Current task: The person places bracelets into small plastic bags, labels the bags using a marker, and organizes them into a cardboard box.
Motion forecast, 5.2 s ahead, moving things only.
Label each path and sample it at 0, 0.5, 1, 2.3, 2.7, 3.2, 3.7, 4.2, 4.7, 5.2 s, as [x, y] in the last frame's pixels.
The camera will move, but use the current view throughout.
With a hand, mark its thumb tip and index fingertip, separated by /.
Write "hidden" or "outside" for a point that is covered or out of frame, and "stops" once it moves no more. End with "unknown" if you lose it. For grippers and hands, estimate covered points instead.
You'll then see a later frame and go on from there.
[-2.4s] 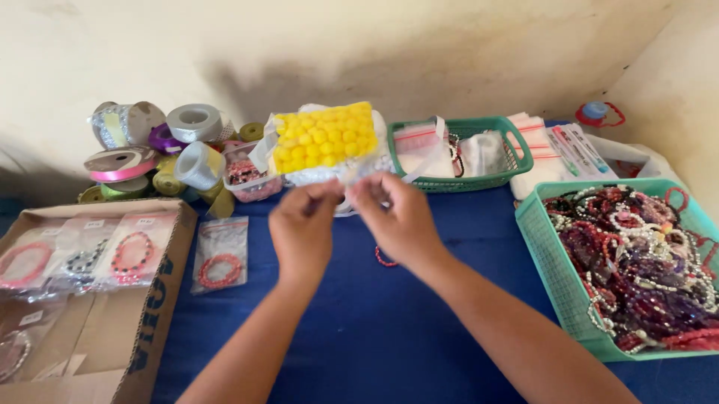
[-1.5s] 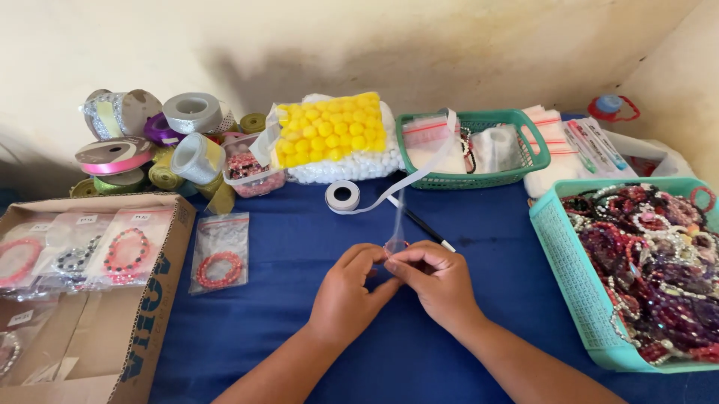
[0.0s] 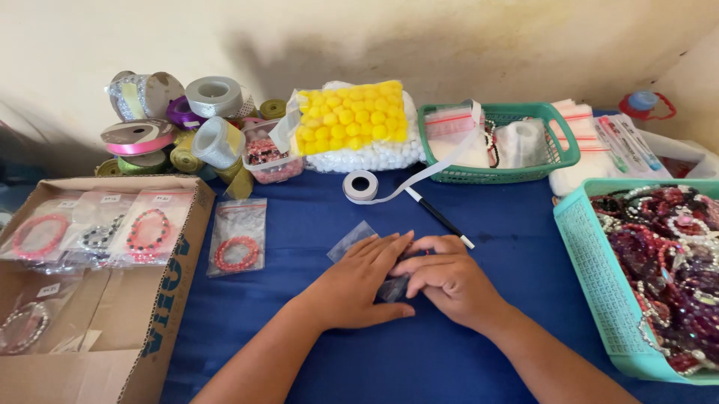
small clear zip bag: [366, 258] [370, 252] [348, 246] [355, 255] [357, 256] [356, 254] [359, 257] [370, 263] [380, 281] [387, 280]
red beaded bracelet: [411, 242] [411, 242] [402, 243] [388, 263] [381, 257] [379, 261] [377, 264] [375, 267] [389, 277] [389, 294]
left hand: [410, 315]/[408, 235] [399, 300]/[394, 221] [393, 276]/[376, 219] [399, 286]/[392, 230] [403, 286]/[385, 218] [409, 306]/[388, 217] [418, 308]/[382, 214] [368, 247]/[358, 239] [375, 238]/[373, 238] [393, 262]/[391, 246]
right hand: [416, 287]/[416, 292] [420, 264]/[417, 266] [411, 260]/[409, 251] [398, 278]/[396, 270] [407, 277]/[404, 272] [411, 282]/[388, 260] [400, 279]/[394, 262] [410, 270]/[397, 258] [422, 244]/[413, 232] [416, 257]/[413, 256]

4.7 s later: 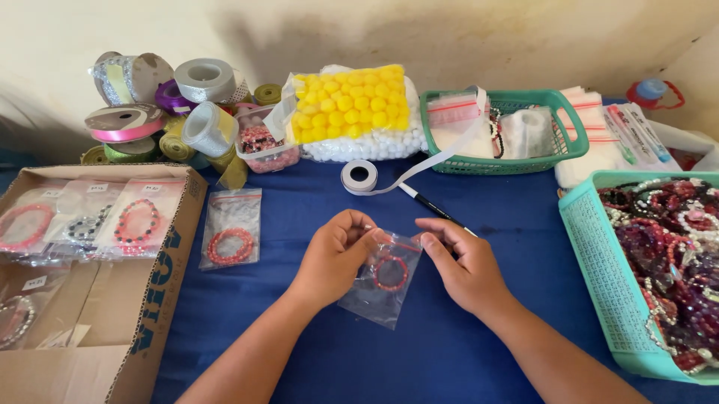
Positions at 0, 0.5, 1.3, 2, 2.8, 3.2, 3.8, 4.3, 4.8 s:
small clear zip bag: [382, 277] [389, 276] [390, 282] [390, 278] [393, 255] [389, 247] [293, 221] [224, 224] [236, 219]
red beaded bracelet: [391, 273] [390, 289] [392, 293] [392, 291] [395, 272] [389, 271] [285, 246] [234, 242] [238, 244]
left hand: [377, 233]/[375, 233] [395, 258]/[393, 241] [400, 250]/[405, 247] [397, 243]/[397, 244] [370, 223]/[373, 225] [385, 244]/[381, 223] [280, 214]/[274, 192] [202, 220]/[186, 202] [279, 213]/[234, 186]
right hand: [425, 239]/[416, 227] [419, 253]/[416, 251] [416, 249]/[412, 251] [416, 246]/[416, 252] [420, 240]/[419, 222] [416, 244]/[423, 211] [318, 231]/[312, 220] [246, 209]/[244, 197] [300, 231]/[298, 211]

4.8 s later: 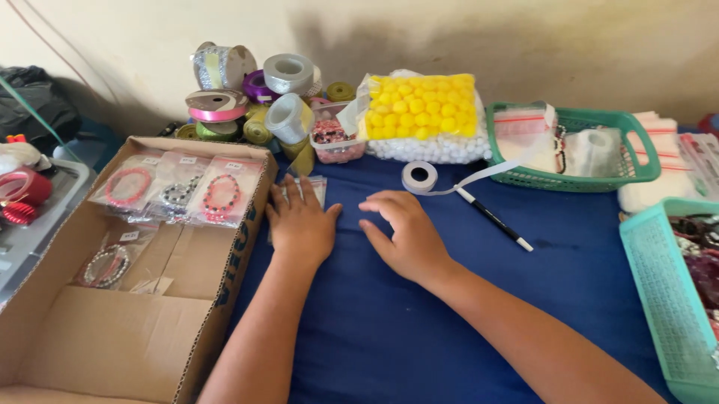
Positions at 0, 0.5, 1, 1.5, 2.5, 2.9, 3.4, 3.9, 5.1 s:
purple beaded bracelet: hidden hidden hidden hidden [679, 222] [684, 193] [638, 266] [480, 280] [468, 288]
left hand: [338, 207]/[300, 177] [432, 264]/[419, 216] [489, 313]/[493, 267] [673, 282]/[664, 274] outside/[711, 222] [717, 197]/[715, 206] [680, 252]/[660, 264] [487, 303]/[469, 311] [486, 299]/[483, 297]
right hand: [364, 225]/[365, 206] [458, 273]/[461, 252] [516, 288]/[519, 263] outside [704, 256]/[713, 245] outside [709, 266]/outside [522, 265]/[509, 271] [475, 310]/[463, 272]

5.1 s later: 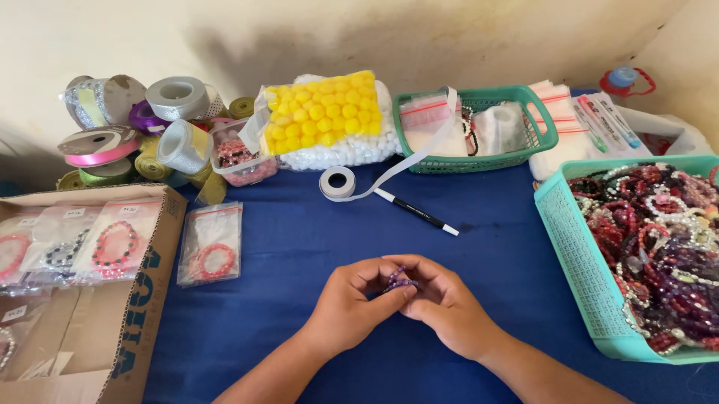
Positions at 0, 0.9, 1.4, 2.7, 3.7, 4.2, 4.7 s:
purple beaded bracelet: [399, 281] [394, 269] stops
small clear zip bag: hidden hidden hidden hidden [422, 114] [424, 114] [430, 90]
left hand: [407, 291]/[405, 289] [397, 278]/[392, 278] [379, 266]/[371, 264] [390, 272]/[371, 225] [415, 134]/[412, 126] [411, 142]/[413, 144] [408, 129]/[405, 128]
right hand: [402, 303]/[387, 267] [400, 282]/[395, 276] [408, 274]/[407, 252] [406, 285]/[400, 254] [420, 116]/[447, 96] [432, 108]/[445, 105] [453, 76]/[456, 61]

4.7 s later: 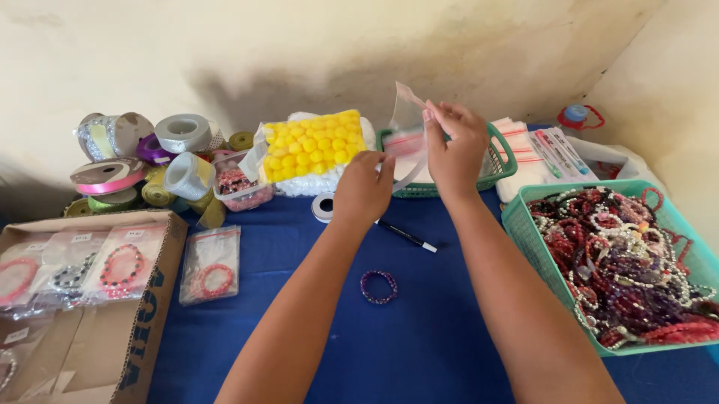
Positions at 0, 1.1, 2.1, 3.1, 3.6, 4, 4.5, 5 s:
purple beaded bracelet: [379, 286] [379, 286] [379, 286] [388, 262] [384, 269] [383, 272] stops
small clear zip bag: [409, 126] [354, 239] [343, 254] [333, 252] [337, 253] stops
left hand: [390, 160]/[388, 159] [353, 277]/[354, 262] [353, 278]/[342, 275] [352, 278]/[343, 271] [351, 277]/[346, 267] [350, 278]/[345, 267] [354, 283]/[349, 269] [354, 283]/[353, 271]
right hand: [428, 114]/[430, 101] [383, 266]/[374, 261] [374, 281]/[368, 271] [386, 273]/[394, 253] [382, 283]/[383, 261] [384, 286]/[381, 265] [384, 278]/[379, 258] [379, 282]/[376, 260]

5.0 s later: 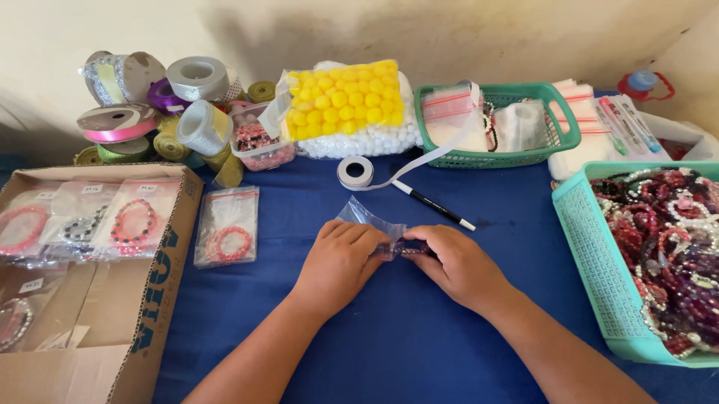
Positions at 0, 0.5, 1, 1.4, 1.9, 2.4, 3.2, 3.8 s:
purple beaded bracelet: [409, 247] [404, 244] [395, 244] [390, 244] hidden hidden [393, 286] [393, 286]
small clear zip bag: [370, 227] [372, 226] [375, 225] [373, 227] [371, 232] [398, 243] [400, 273] [398, 273]
left hand: [384, 258]/[383, 245] [385, 254]/[384, 239] [383, 252]/[386, 235] [388, 252]/[390, 237] [393, 251]/[391, 235] [381, 248]/[396, 240] [385, 238]/[390, 237] [391, 241]/[393, 241]
right hand: [411, 259]/[409, 236] [418, 254]/[415, 229] [410, 256]/[408, 240] [409, 256]/[402, 238] [404, 268]/[398, 238] [411, 255]/[410, 231] [414, 241]/[405, 237] [408, 240]/[403, 240]

